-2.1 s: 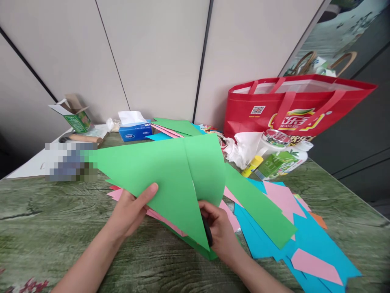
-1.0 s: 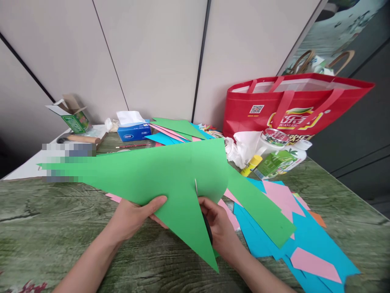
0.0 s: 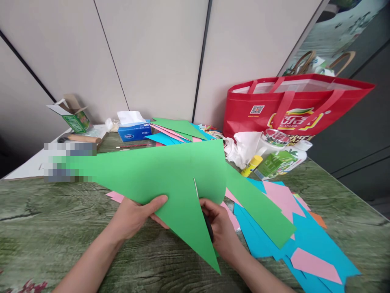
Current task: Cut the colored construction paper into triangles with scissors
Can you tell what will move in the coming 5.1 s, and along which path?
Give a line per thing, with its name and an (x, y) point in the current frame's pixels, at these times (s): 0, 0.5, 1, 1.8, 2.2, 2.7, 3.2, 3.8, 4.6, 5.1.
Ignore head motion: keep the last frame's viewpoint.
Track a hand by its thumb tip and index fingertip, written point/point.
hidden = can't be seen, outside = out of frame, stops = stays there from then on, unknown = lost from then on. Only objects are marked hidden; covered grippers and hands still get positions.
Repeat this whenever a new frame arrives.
black-handled scissors: (204, 216) (207, 214) (207, 214) (207, 213) (208, 217) (209, 212) (210, 212) (210, 210) (213, 213) (215, 211)
green construction paper sheet: (169, 181) (174, 187) (174, 187) (174, 186) (178, 183) (179, 192) (179, 192) (179, 192) (180, 190) (182, 194)
left hand: (171, 196)/(164, 184) (175, 203)/(171, 191) (175, 203)/(172, 193) (171, 203)/(171, 191) (156, 189)/(158, 171) (165, 196)/(166, 187) (168, 199)/(168, 188) (169, 197)/(169, 188) (162, 194)/(161, 176) (166, 197)/(163, 185)
right hand: (187, 220)/(188, 212) (188, 218)/(190, 203) (187, 221)/(191, 205) (189, 217)/(191, 208) (195, 215)/(195, 205) (190, 214)/(194, 199) (192, 212)/(195, 199) (194, 212)/(196, 202) (196, 210)/(198, 196) (195, 210)/(197, 194)

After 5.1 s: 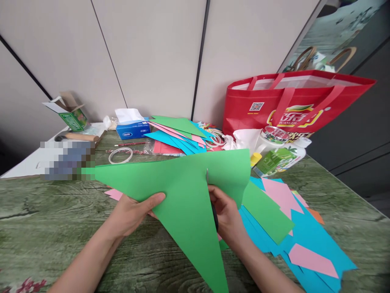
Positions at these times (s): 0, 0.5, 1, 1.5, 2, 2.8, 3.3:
left hand: (164, 195)/(162, 183) (165, 196)/(165, 183) (166, 197)/(165, 182) (165, 197)/(164, 181) (164, 196)/(166, 185) (167, 198)/(169, 187) (167, 198)/(169, 188)

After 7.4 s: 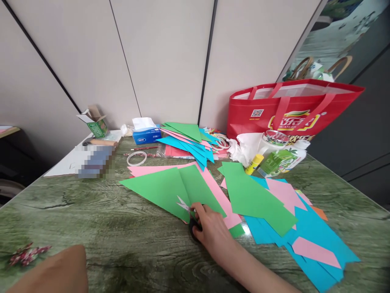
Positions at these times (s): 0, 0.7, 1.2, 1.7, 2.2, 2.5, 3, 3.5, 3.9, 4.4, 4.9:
black-handled scissors: (191, 216) (208, 202) (212, 212) (223, 185) (217, 192) (219, 191) (212, 195) (205, 203) (206, 200) stops
green construction paper sheet: (174, 190) (165, 185) (143, 172) (171, 155) (172, 161) (174, 160) (172, 150) (176, 145) (184, 153) stops
right hand: (199, 227)/(191, 213) (193, 210)/(200, 194) (193, 220)/(201, 203) (209, 185)/(219, 180) (199, 194)/(210, 185) (201, 193)/(213, 186) (197, 201)/(203, 191) (193, 212)/(190, 197) (196, 211)/(193, 194) (196, 212)/(193, 196) (195, 213)/(192, 198)

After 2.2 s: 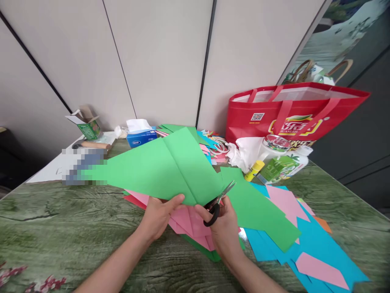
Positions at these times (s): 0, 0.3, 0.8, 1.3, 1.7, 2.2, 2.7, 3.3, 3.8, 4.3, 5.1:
black-handled scissors: (216, 204) (218, 204) (211, 209) (203, 219) stops
green construction paper sheet: (168, 168) (170, 168) (168, 157) (171, 151) (181, 160) (180, 158) (180, 158) (184, 161) stops
left hand: (183, 193)/(175, 173) (185, 195)/(177, 176) (175, 185)/(167, 164) (184, 179)/(182, 166) (192, 187)/(191, 173) (192, 186)/(194, 180) (196, 189)/(196, 193) stops
right hand: (196, 206)/(209, 196) (199, 206)/(212, 197) (194, 216)/(201, 204) (190, 230)/(187, 211) (192, 229)/(190, 207) (192, 231)/(190, 209) (191, 232)/(189, 212) (192, 229)/(192, 218) stops

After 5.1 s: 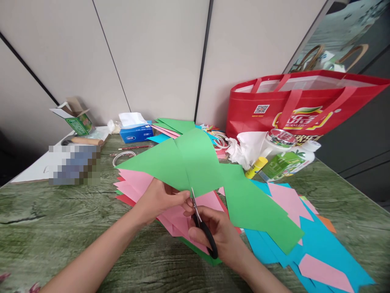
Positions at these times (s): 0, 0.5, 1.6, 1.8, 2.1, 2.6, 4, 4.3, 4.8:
green construction paper sheet: (180, 162) (181, 162) (176, 157) (177, 158) (177, 158) (178, 154) (171, 154) stops
left hand: (192, 193)/(193, 199) (193, 193)/(192, 192) (191, 191)/(190, 196) (191, 191)/(190, 191) (192, 191)/(190, 190) (184, 181)/(183, 172) (189, 191)/(190, 197) (190, 190)/(188, 197) (188, 188)/(186, 192)
right hand: (185, 237)/(186, 224) (185, 231)/(186, 222) (185, 238)/(188, 220) (185, 236)/(188, 221) (185, 233)/(189, 223) (185, 230)/(189, 220) (185, 233)/(194, 222) (184, 231)/(196, 223) (185, 229)/(192, 221)

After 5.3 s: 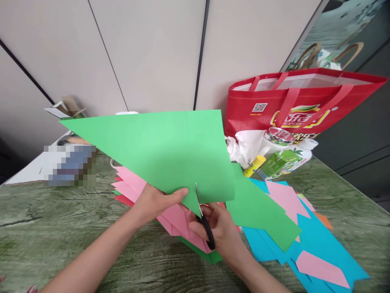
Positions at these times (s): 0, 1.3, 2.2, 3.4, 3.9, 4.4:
green construction paper sheet: (171, 151) (172, 154) (156, 139) (167, 154) stops
left hand: (186, 188)/(183, 176) (187, 187)/(186, 177) (173, 175)/(174, 163) (187, 190)/(184, 174) stops
right hand: (185, 230)/(194, 214) (187, 226)/(202, 221) (191, 228)/(188, 198) (187, 224)/(192, 214) (186, 228)/(195, 219) (186, 228)/(196, 222)

